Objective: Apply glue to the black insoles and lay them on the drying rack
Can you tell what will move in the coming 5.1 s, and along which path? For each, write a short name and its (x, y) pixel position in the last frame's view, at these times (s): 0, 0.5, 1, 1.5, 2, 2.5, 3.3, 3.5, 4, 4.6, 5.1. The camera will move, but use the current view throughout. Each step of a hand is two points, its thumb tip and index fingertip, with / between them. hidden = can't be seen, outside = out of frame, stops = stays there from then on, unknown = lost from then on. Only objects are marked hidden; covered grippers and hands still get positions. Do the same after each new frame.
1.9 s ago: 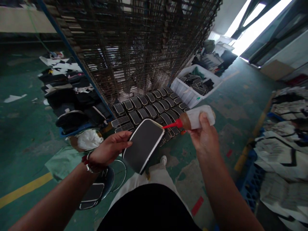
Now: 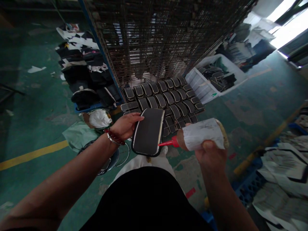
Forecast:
glue bottle with red nozzle: (201, 135) (206, 136) (206, 131) (191, 132) (181, 131) (207, 127) (171, 131) (173, 130) (185, 119) (212, 99) (210, 104)
black insole with white edge: (148, 132) (147, 127) (149, 122) (147, 121) (143, 119) (137, 110) (153, 117) (153, 120) (151, 119) (149, 128) (149, 126)
left hand: (145, 119)/(145, 116) (138, 118)/(142, 112) (136, 120)/(139, 114) (134, 120)/(136, 113) (131, 118)/(133, 112) (134, 118)/(131, 116) (141, 132)/(140, 128) (131, 120)/(135, 117) (140, 129)/(145, 111) (132, 135)/(141, 116) (134, 134)/(142, 115)
right hand: (202, 138)/(207, 124) (208, 138)/(215, 124) (209, 132)/(214, 120) (195, 133)/(199, 120) (186, 130)/(188, 121) (217, 125)/(204, 120) (177, 123)/(172, 122) (179, 122)/(172, 120) (193, 110)/(185, 109) (222, 92)/(217, 92) (221, 96)/(214, 98)

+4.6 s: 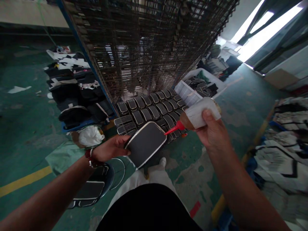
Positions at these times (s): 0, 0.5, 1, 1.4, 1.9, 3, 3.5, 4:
glue bottle with red nozzle: (200, 114) (199, 118) (197, 121) (192, 127) (188, 137) (187, 150) (179, 130) (182, 136)
black insole with white edge: (146, 144) (146, 142) (146, 143) (145, 146) (144, 152) (139, 145) (149, 149) (151, 148)
left hand: (128, 155)/(136, 133) (130, 154)/(138, 132) (136, 154)/(141, 138) (138, 152)/(144, 141) (138, 151)/(145, 139) (134, 140)/(140, 134) (146, 152)/(149, 141) (148, 155)/(150, 144)
right hand: (207, 109)/(203, 107) (206, 112)/(202, 112) (204, 116)/(199, 116) (198, 123)/(194, 123) (192, 136)/(191, 132) (189, 154)/(193, 139) (183, 127)/(183, 124) (184, 135)/(186, 127)

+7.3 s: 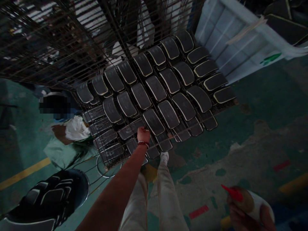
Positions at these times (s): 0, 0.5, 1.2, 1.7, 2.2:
glue bottle with red nozzle: (253, 205) (246, 204) (238, 202) (240, 205) (238, 205)
left hand: (148, 132)/(146, 128) (145, 132)/(146, 128) (151, 134)/(150, 135) (152, 128)/(151, 129) (153, 128)/(151, 128)

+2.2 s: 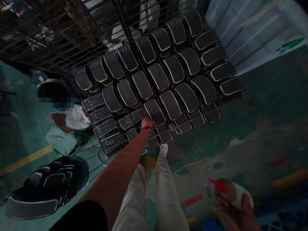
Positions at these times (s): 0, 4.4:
black insole with white edge: (155, 112) (160, 126)
left hand: (153, 118)/(152, 119) (156, 136)/(154, 130)

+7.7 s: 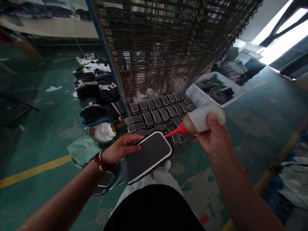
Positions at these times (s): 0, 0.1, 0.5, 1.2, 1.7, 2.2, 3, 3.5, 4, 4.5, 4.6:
glue bottle with red nozzle: (203, 119) (203, 119) (203, 123) (205, 129) (204, 128) (199, 121) (188, 131) (182, 141) (193, 135) (190, 140) (187, 142)
black insole with white edge: (146, 157) (148, 161) (150, 167) (151, 166) (146, 153) (146, 146) (142, 148) (138, 143) (140, 135) (142, 133) (141, 133)
left hand: (144, 149)/(148, 145) (145, 151)/(150, 147) (148, 158)/(155, 152) (144, 154)/(150, 148) (141, 144)/(144, 139) (143, 139)/(143, 134) (143, 134)/(142, 130) (138, 129)/(137, 128) (128, 131)/(131, 124) (129, 134)/(128, 129) (129, 134)/(127, 129)
right hand: (211, 113)/(205, 113) (210, 113)/(205, 115) (208, 119)/(204, 118) (211, 124)/(206, 123) (209, 124)/(204, 124) (205, 114)/(201, 116) (192, 127)/(190, 127) (184, 141)/(183, 134) (198, 134)/(197, 127) (193, 139)/(195, 129) (191, 142)/(192, 132)

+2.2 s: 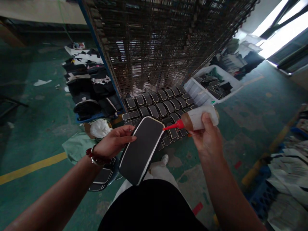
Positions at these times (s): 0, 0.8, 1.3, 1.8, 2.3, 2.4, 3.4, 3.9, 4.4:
glue bottle with red nozzle: (199, 119) (188, 130) (181, 141) (193, 134) (189, 139) (186, 141) (206, 127) (179, 146) (170, 143)
black insole with white edge: (141, 150) (139, 149) (136, 143) (137, 133) (139, 131) (139, 131) (129, 127) (149, 125) (157, 127)
left hand: (138, 139)/(138, 134) (139, 133)/(138, 129) (133, 128)/(133, 126) (123, 129)/(126, 122) (124, 132)/(123, 127) (124, 133)/(122, 127) (123, 134)/(120, 131) (144, 132)/(140, 133) (155, 144)/(151, 139)
right hand: (206, 112)/(201, 113) (192, 126)/(190, 126) (183, 142)/(182, 133) (198, 134)/(197, 125) (193, 139)/(195, 128) (190, 142)/(191, 131) (219, 123)/(205, 120) (187, 139)/(180, 136) (177, 138)/(172, 135)

